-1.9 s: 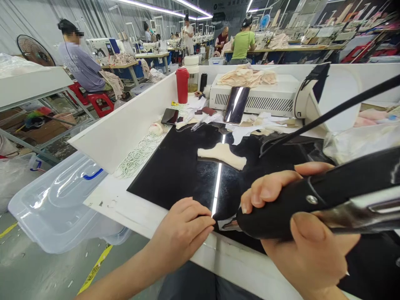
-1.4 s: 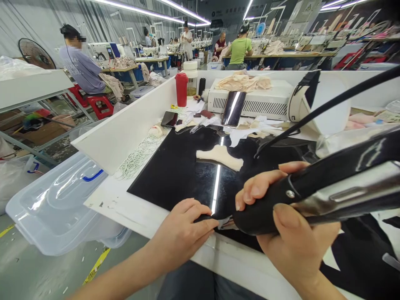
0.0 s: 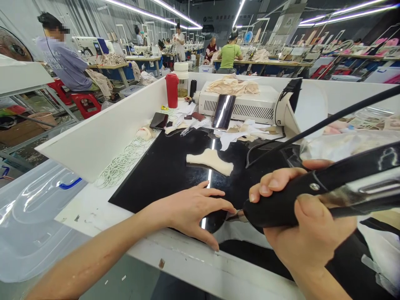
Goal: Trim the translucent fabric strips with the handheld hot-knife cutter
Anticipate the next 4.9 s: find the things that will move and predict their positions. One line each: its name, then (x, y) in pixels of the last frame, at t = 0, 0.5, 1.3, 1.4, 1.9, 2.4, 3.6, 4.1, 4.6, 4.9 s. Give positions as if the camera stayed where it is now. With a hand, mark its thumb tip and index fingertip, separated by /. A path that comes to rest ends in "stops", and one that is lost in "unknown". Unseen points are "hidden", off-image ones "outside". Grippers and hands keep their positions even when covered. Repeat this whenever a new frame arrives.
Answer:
black handheld hot-knife cutter: (330, 190) (331, 204) (393, 197) (398, 195) (389, 184) (369, 186) (348, 229) (385, 198) (386, 196) (377, 197)
translucent fabric strip: (233, 230) (231, 231) (235, 225) (231, 223) (225, 219) (222, 219) (224, 224) (232, 212) stops
left hand: (220, 250)/(240, 216) (220, 252)/(238, 215) (215, 222)/(214, 225) (212, 215)/(209, 219) (226, 234)/(237, 213) (221, 253)/(236, 219) (223, 255)/(237, 219) (223, 229)/(228, 223) (224, 238)/(234, 232) (224, 239)/(233, 233)
right hand: (289, 188)/(309, 165) (293, 210)/(302, 176) (335, 192)/(360, 165) (335, 189)/(363, 166) (306, 189)/(324, 165) (292, 191)/(311, 169) (311, 234)/(318, 192) (333, 192)/(360, 171) (311, 197)/(333, 172) (304, 201)/(325, 176)

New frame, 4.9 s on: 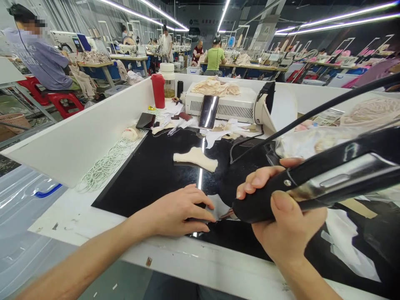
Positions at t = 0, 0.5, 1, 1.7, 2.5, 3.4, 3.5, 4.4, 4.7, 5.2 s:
black handheld hot-knife cutter: (317, 179) (327, 167) (326, 167) (318, 182) (365, 176) (379, 181) (380, 181) (346, 161) (357, 159) (357, 159)
translucent fabric strip: (216, 207) (218, 205) (219, 206) (217, 206) (224, 208) (224, 210) (223, 210) (212, 209) stops
left hand: (210, 232)/(218, 225) (210, 220)/(220, 215) (209, 230)/(221, 223) (208, 231)/(219, 224) (216, 237)/(226, 222) (213, 236)/(225, 225) (213, 236)/(225, 225) (208, 201)/(211, 196) (209, 199)/(209, 200) (212, 200)/(211, 200)
right hand: (268, 187)/(284, 165) (272, 175)/(290, 157) (274, 175)/(289, 158) (266, 193)/(279, 168) (301, 182)/(320, 162) (309, 183)/(327, 167) (307, 183)/(326, 166) (287, 174)/(304, 156) (305, 197)/(333, 194) (226, 202)/(220, 190)

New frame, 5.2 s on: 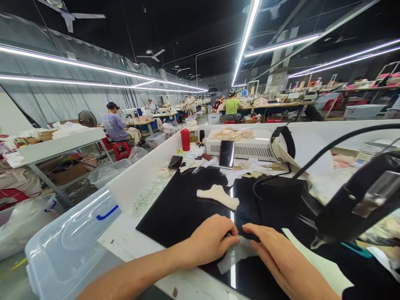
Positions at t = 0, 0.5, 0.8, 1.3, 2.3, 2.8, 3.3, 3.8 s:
translucent fabric strip: (238, 252) (225, 207) (220, 193) (218, 192) hidden hidden hidden hidden
translucent fabric strip: hidden hidden hidden hidden (322, 275) (322, 275) (323, 274) (328, 282)
left hand: (238, 241)/(236, 241) (224, 210)/(223, 200) (217, 188)/(217, 180) (213, 189)/(217, 183) (301, 296)/outside outside outside outside
right hand: (252, 244)/(243, 229) (237, 215)/(233, 219) (226, 194)/(226, 197) (223, 199)/(222, 196) outside outside outside outside

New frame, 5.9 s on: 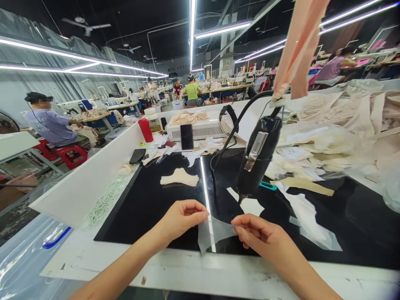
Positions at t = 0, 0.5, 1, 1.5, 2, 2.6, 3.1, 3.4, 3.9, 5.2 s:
translucent fabric strip: (214, 231) (204, 226) (216, 236) (197, 226) (206, 218) (207, 217) (209, 216) (205, 218) stops
translucent fabric strip: hidden hidden hidden hidden hidden hidden hidden hidden (323, 239) (356, 231)
left hand: (211, 215)/(208, 219) (198, 211)/(194, 214) (209, 216)/(203, 220) (200, 205)/(199, 215) (197, 217)/(200, 219) (196, 220)/(200, 217) (201, 221)/(206, 220) (258, 234)/(270, 234) (288, 227)/(305, 232) (290, 224)/(310, 230)
right hand: (232, 226)/(231, 229) (225, 230)/(224, 235) (224, 223)/(217, 228) (215, 222)/(214, 230) (234, 230)/(228, 229) (312, 237)/(315, 230) (331, 232)/(324, 235) (327, 233)/(323, 240) (338, 239)/(317, 235) (373, 235)/(357, 237)

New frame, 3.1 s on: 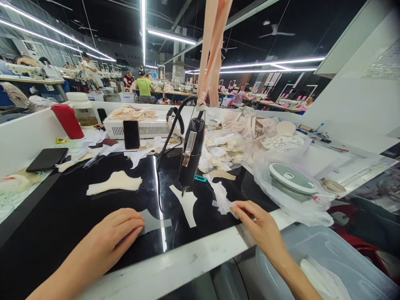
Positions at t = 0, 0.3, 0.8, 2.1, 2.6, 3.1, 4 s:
translucent fabric strip: hidden hidden (230, 213) (244, 202) (239, 204) stops
translucent fabric strip: hidden hidden hidden hidden (226, 214) (225, 210) (199, 274)
left hand: (140, 230)/(146, 226) (190, 225)/(199, 221) (213, 211)/(222, 210) (213, 208)/(224, 209) (215, 209)/(225, 209) (226, 224)/(221, 230) (187, 253)/(203, 265)
right hand: (233, 207)/(230, 210) (231, 208)/(230, 213) (236, 210)/(227, 211) (249, 203)/(244, 205) (248, 200)/(248, 198) (229, 206)/(220, 203) (199, 232)/(189, 252)

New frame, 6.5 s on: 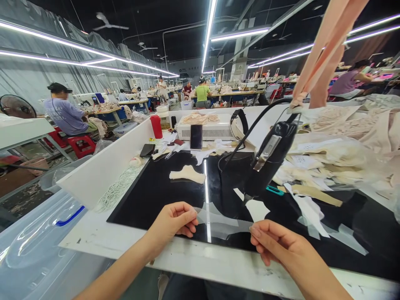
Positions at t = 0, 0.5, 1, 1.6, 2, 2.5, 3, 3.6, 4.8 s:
translucent fabric strip: (211, 213) (211, 213) (211, 213) (211, 213) (211, 213) (211, 213) (211, 213) (211, 213) (212, 203)
translucent fabric strip: (224, 226) (218, 227) (202, 224) (215, 235) (215, 227) (215, 216) (213, 218) (212, 219) (214, 210)
left hand: (201, 211)/(194, 221) (196, 206)/(190, 220) (194, 206)/(190, 214) (203, 222)/(205, 229) (218, 218)/(211, 223) (212, 209)/(211, 212) (208, 211)/(205, 216) (207, 212)/(203, 219) (216, 219)/(215, 220)
right hand: (250, 226)/(251, 241) (246, 232)/(254, 253) (242, 234)/(229, 249) (220, 229)/(219, 240) (219, 220)/(216, 222) (225, 218)/(220, 218) (223, 217)/(218, 217) (222, 217)/(217, 217) (220, 212)/(216, 218)

